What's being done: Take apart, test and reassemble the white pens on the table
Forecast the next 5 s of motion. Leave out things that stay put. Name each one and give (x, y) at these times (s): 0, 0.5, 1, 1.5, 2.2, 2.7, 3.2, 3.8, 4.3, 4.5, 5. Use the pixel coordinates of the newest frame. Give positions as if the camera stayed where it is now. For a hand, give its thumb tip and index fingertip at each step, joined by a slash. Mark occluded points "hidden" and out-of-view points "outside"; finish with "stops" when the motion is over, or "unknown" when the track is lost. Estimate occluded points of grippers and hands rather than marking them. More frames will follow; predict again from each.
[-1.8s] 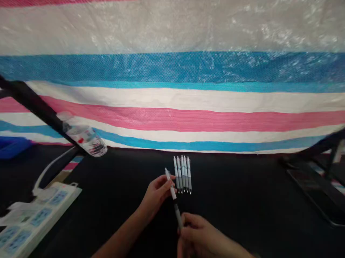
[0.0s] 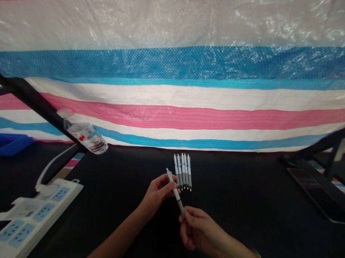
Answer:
white pen with grey grip: (176, 193) (176, 193) (178, 195) (174, 196) (174, 196) (172, 190) (172, 184) (180, 173) stops
white pen with grey grip: (177, 171) (177, 171) (177, 171) (177, 171) (177, 171) (177, 171) (177, 171) (190, 176) (189, 177) (193, 179) (196, 181)
white pen with grey grip: (180, 172) (180, 172) (180, 172) (180, 172) (180, 172) (180, 172) (180, 172) (194, 174) (194, 175) (198, 177) (198, 178)
white pen with grey grip: (183, 171) (183, 171) (183, 171) (183, 171) (183, 171) (183, 171) (183, 171) (198, 173) (198, 173) (201, 174) (201, 174)
white pen with grey grip: (186, 171) (186, 171) (186, 171) (186, 171) (186, 171) (186, 171) (186, 171) (203, 173) (201, 173) (204, 174) (204, 175)
white pen with grey grip: (189, 172) (189, 172) (189, 172) (189, 172) (189, 172) (189, 172) (189, 172) (214, 177) stops
left hand: (177, 182)/(177, 179) (176, 182)/(176, 178) (178, 184)/(180, 178) (177, 182)/(171, 170) (175, 180)/(169, 169) (172, 177)/(166, 164) (174, 171)/(171, 159) (180, 170)/(179, 161) (176, 194)/(177, 183) (177, 194)/(178, 184) (177, 196)/(179, 186)
right hand: (184, 211)/(181, 220) (185, 207)/(178, 217) (184, 213)/(183, 227) (186, 204)/(181, 207) (186, 206)/(181, 210) (189, 202)/(179, 194) (186, 195)/(178, 182) (191, 198)/(188, 196) (191, 199)/(187, 195) (193, 201)/(190, 200) (194, 207)/(193, 206)

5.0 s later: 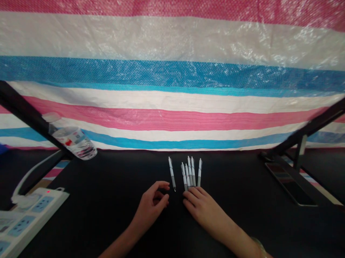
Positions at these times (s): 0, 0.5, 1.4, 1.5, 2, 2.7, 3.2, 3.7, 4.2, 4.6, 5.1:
white pen with grey grip: (184, 177) (182, 171) (185, 182) (183, 187) (170, 197) (173, 194) (172, 199) (170, 200) stops
left hand: (169, 195)/(171, 186) (170, 195)/(171, 187) (171, 194)/(170, 188) (172, 192)/(172, 186) (171, 190)/(172, 187) (176, 195)/(176, 193) (173, 191)/(173, 188) stops
right hand: (185, 205)/(184, 205) (185, 196)/(181, 192) (187, 210)/(180, 206) (190, 225)/(180, 218) (181, 210)/(168, 218) (178, 215)/(175, 236) (179, 210)/(173, 224) (177, 222)/(172, 222) (177, 221)/(174, 223) (177, 219)/(171, 222) (177, 222)/(172, 224)

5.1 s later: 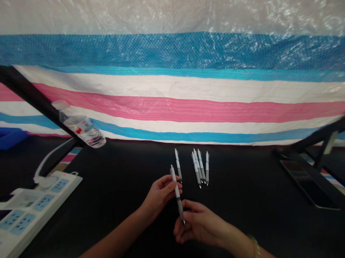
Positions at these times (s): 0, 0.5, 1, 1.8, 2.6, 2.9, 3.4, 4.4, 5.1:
white pen with grey grip: (178, 195) (174, 195) (173, 193) (178, 195) (177, 192) (177, 191) (176, 191) (174, 192) (173, 189)
left hand: (179, 182)/(179, 179) (170, 174)/(169, 171) (168, 172)/(167, 170) (177, 184)/(175, 182) (177, 183)/(175, 180) (176, 182)/(175, 179) (176, 181)/(174, 179) (176, 181)/(169, 164) (176, 180)/(168, 163)
right hand: (183, 213)/(178, 213) (182, 233)/(181, 228) (181, 234)/(181, 229) (184, 208)/(179, 221) (184, 205)/(181, 217) (184, 208)/(182, 215) (185, 205)/(182, 218) (184, 214)/(174, 215) (183, 216)/(171, 210)

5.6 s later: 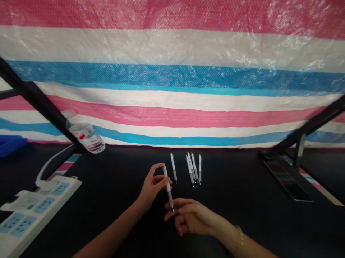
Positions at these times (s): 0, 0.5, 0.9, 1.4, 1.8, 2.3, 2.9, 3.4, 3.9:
white pen with grey grip: (169, 188) (169, 188) (169, 187) (167, 171) (171, 168) stops
left hand: (171, 178)/(164, 166) (171, 177)/(164, 165) (171, 176)/(164, 165) (171, 164)/(164, 153) (174, 161)/(170, 152) (170, 176)/(169, 166) (170, 175)/(169, 169) (159, 175)/(159, 172) (160, 178)/(162, 176)
right hand: (178, 213)/(166, 207) (178, 215)/(167, 208) (180, 215)/(167, 206) (179, 216)/(168, 216) (179, 218)/(171, 218) (182, 230)/(175, 226) (182, 221)/(179, 220) (191, 190)/(185, 186) (191, 190)/(184, 190)

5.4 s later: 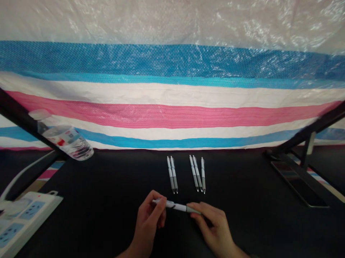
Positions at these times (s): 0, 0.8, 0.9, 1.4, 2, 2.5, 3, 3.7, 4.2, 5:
white pen with grey grip: (177, 206) (174, 205) (174, 203) (173, 203) (172, 201) (178, 198) (177, 199) (174, 202) (172, 203) (176, 200)
left hand: (165, 196)/(164, 207) (160, 196)/(162, 201) (160, 196)/(162, 201) (159, 195)/(161, 200) (158, 194)/(159, 199) (154, 191)/(155, 195) (159, 194)/(160, 198) (160, 195)/(160, 201) (160, 195)/(159, 200) (169, 199)/(169, 199)
right hand: (191, 213)/(184, 209) (191, 206)/(193, 217) (192, 205)/(192, 220) (194, 203)/(195, 217) (194, 203)/(195, 213) (208, 201)/(209, 204) (201, 204)/(202, 205) (192, 208)/(191, 205) (194, 206)/(189, 218) (195, 200)/(196, 224)

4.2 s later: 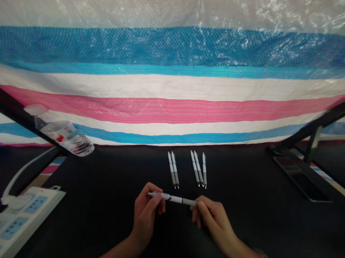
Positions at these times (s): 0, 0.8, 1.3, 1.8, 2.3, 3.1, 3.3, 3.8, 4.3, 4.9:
white pen with grey grip: (174, 199) (177, 195) (172, 198) (171, 200) (171, 198) (171, 199) (171, 195) (169, 170) (170, 170) (162, 169)
left hand: (161, 191)/(161, 195) (170, 194)/(170, 194) (171, 186)/(165, 169) (171, 185)/(165, 171) (171, 184)/(165, 169) (171, 184)/(165, 171) (171, 179)/(165, 168) (170, 160)/(167, 149) (175, 197)/(177, 184) (164, 189)/(167, 180)
right hand: (195, 201)/(190, 212) (197, 196)/(197, 218) (190, 203)/(184, 205) (190, 204)/(185, 205) (188, 208)/(183, 207) (186, 211)/(183, 216) (185, 211)/(184, 216) (189, 206)/(185, 210) (194, 194)/(186, 185) (193, 197)/(188, 192)

